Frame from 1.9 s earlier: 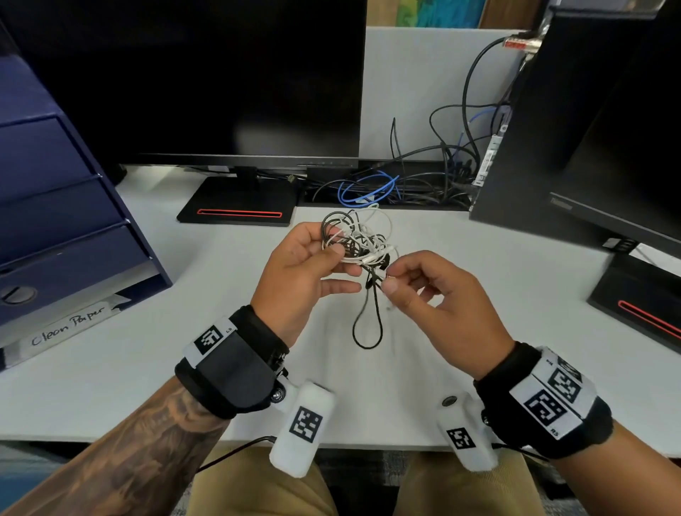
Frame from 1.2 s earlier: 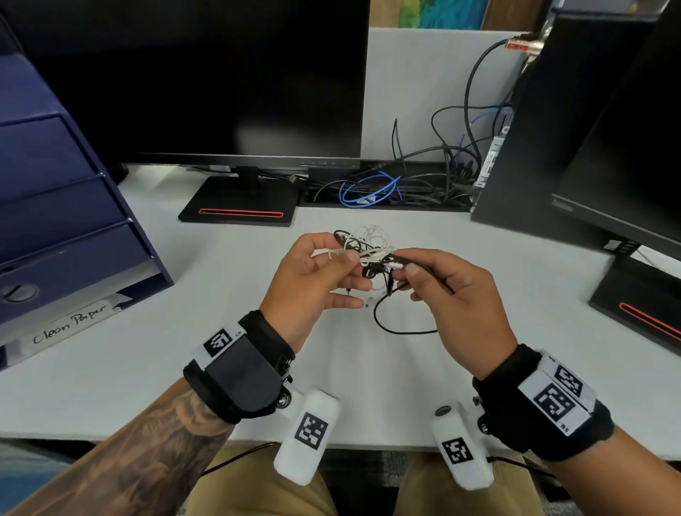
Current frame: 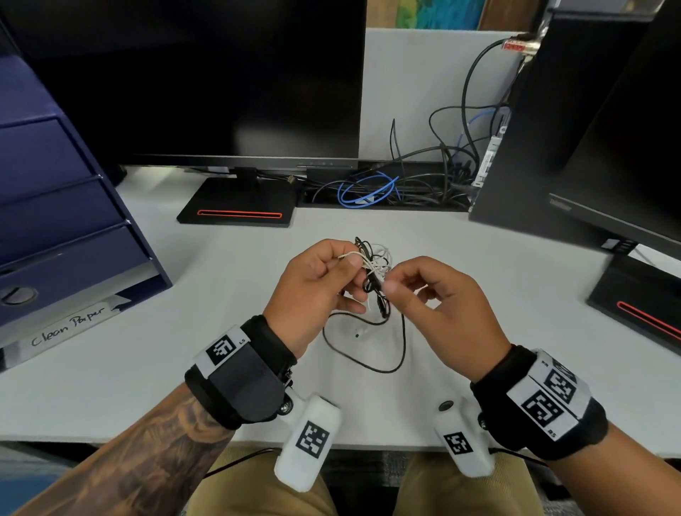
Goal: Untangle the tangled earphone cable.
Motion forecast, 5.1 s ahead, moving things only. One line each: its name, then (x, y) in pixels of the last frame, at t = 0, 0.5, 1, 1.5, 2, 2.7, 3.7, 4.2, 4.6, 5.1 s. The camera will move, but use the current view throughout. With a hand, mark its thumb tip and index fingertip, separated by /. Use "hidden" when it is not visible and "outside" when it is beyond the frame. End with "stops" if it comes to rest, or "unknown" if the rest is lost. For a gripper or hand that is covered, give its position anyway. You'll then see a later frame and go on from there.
tangled black and white earphones: (372, 271) (378, 277) (387, 314) (393, 310) (371, 300) (360, 293) (370, 272) (368, 268) (352, 265) (345, 271)
left hand: (355, 259)/(364, 263) (361, 267)/(368, 270) (384, 300)/(389, 279) (394, 321)/(393, 288) (373, 304)/(373, 291) (347, 274)/(349, 288) (356, 268)/(361, 253) (351, 258)/(349, 255) (332, 248)/(332, 249) (319, 251)/(321, 254)
right hand: (387, 284)/(388, 287) (390, 284)/(386, 290) (400, 274)/(388, 273) (430, 243)/(419, 238) (484, 210)/(480, 197) (521, 209)/(522, 198) (378, 299)/(395, 284) (388, 302)/(395, 304) (404, 295)/(402, 290) (398, 310)/(395, 310)

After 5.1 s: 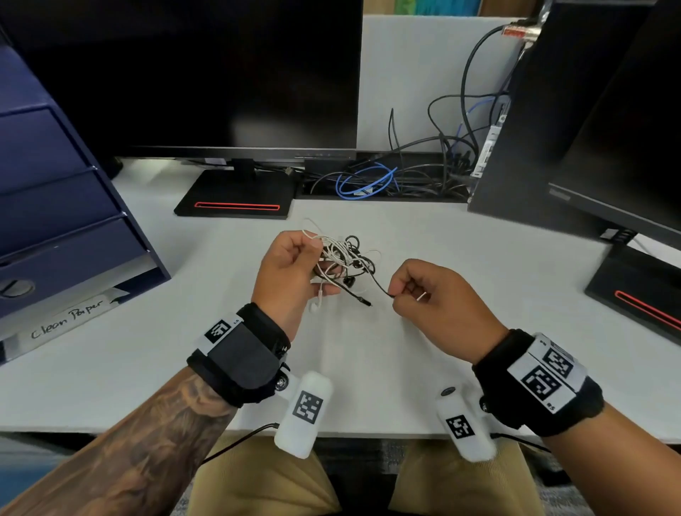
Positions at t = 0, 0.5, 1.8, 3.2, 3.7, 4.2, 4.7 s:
tangled black and white earphones: (343, 262) (370, 304) (378, 309) (377, 312) (376, 296) (375, 298) (375, 302)
left hand: (317, 242)/(319, 245) (355, 297)/(355, 293) (360, 301)/(364, 298) (360, 293)/(367, 293) (365, 298)/(368, 295) (350, 285)/(359, 284) (349, 279)/(366, 265)
right hand: (396, 300)/(393, 300) (374, 296)/(387, 292) (394, 300)/(390, 299) (388, 292)/(393, 301) (388, 294)/(389, 294) (415, 285)/(410, 277) (411, 273)/(404, 273)

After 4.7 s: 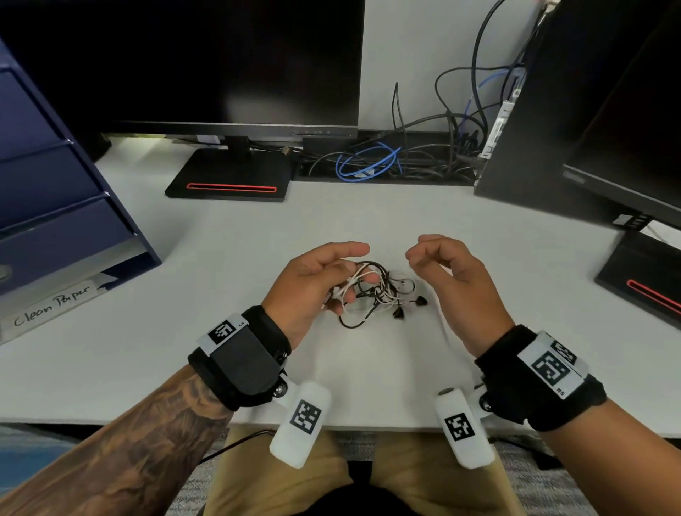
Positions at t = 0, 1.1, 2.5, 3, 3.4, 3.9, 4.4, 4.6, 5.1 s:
tangled black and white earphones: (377, 290) (384, 296) (376, 305) (371, 294) (372, 204) (377, 55) (374, 37) (387, 48) (395, 55)
left hand: (349, 266)/(367, 251) (348, 268)/(361, 256) (355, 260)/(357, 239) (370, 264)/(376, 241) (371, 123)/(385, 118) (408, 51)/outside outside (388, 9)/outside (370, 38)/(384, 47)
right hand: (416, 260)/(407, 260) (410, 257)/(412, 261) (397, 271)/(396, 283) (394, 260)/(391, 272) (400, 132)/(396, 148) outside (384, 59)/(392, 21) (412, 52)/(416, 40) (451, 49)/(434, 53)

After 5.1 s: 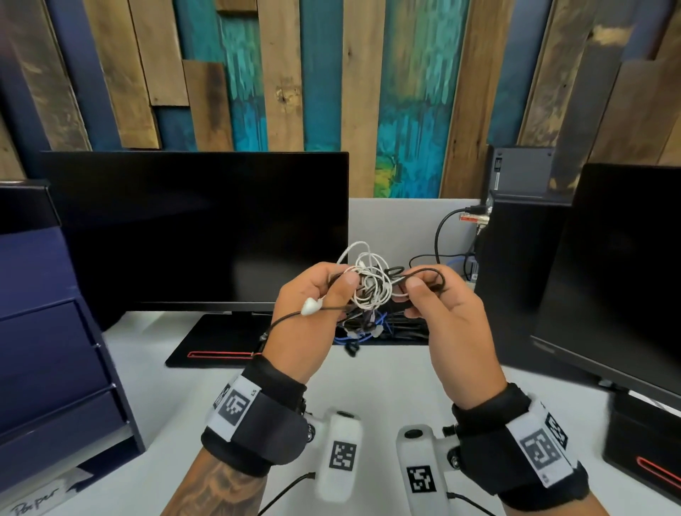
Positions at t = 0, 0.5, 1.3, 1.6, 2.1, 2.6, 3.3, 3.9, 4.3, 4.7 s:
tangled black and white earphones: (370, 285) (367, 287) (366, 283) (381, 325) (379, 358) (385, 360) (363, 370) (354, 378) (350, 350) (347, 347)
left hand: (351, 275)/(362, 279) (347, 279)/(354, 285) (342, 266)/(349, 260) (349, 318)/(354, 317) (352, 360)/(355, 347) (327, 349)/(342, 353) (333, 364)/(339, 370) (328, 359)/(338, 369) (323, 350)/(335, 356) (316, 346)/(330, 350)
right hand: (411, 281)/(398, 285) (434, 281)/(428, 251) (393, 287)/(384, 280) (410, 312)/(403, 313) (401, 352)/(403, 349) (407, 351)/(408, 350) (396, 361)/(396, 362) (385, 373)/(382, 365) (363, 399)/(380, 390) (370, 391)/(372, 387)

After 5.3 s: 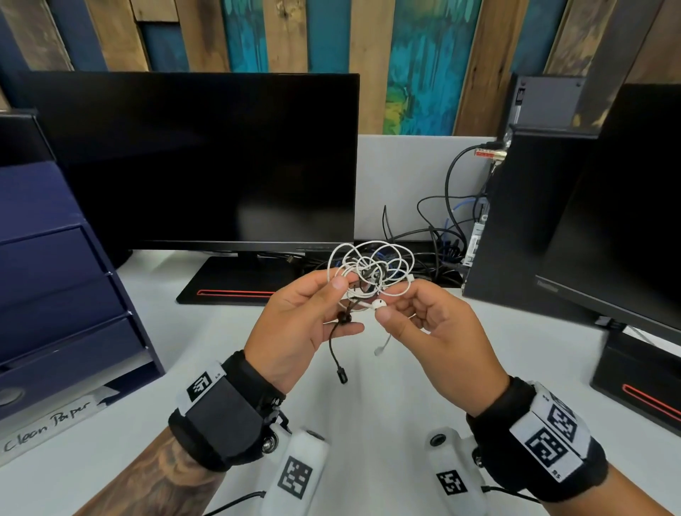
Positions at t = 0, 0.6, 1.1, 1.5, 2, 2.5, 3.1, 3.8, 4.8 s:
tangled black and white earphones: (369, 277) (383, 288) (384, 291) (376, 293) (374, 296) (366, 294) (340, 282) (356, 301) (378, 337)
left hand: (341, 282)/(358, 277) (364, 304)/(384, 299) (366, 306)/(384, 305) (351, 297)/(366, 298) (348, 296)/(363, 296) (343, 293)/(354, 297) (318, 281)/(323, 285) (337, 296)/(347, 303) (367, 333)/(369, 310)
right hand: (380, 314)/(381, 302) (371, 325)/(393, 322) (383, 319)/(397, 320) (384, 324)/(387, 316) (379, 323)/(400, 328) (380, 319)/(384, 316) (431, 288)/(420, 293) (380, 326)/(379, 277) (390, 308)/(395, 330)

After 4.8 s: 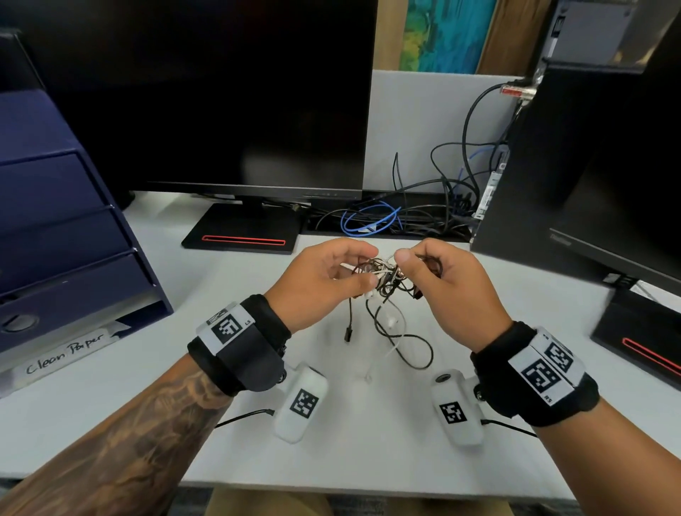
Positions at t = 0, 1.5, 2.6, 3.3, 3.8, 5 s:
tangled black and white earphones: (385, 280) (394, 289) (386, 280) (383, 284) (370, 257) (365, 287)
left hand: (374, 276)/(376, 254) (385, 285)/(383, 274) (373, 268)/(381, 252) (364, 264)/(375, 264) (351, 242)/(358, 242) (365, 276)/(378, 243)
right hand: (399, 251)/(403, 273) (409, 255)/(413, 263) (399, 259)/(394, 257) (431, 228)/(426, 251) (436, 229)/(438, 200) (408, 251)/(401, 257)

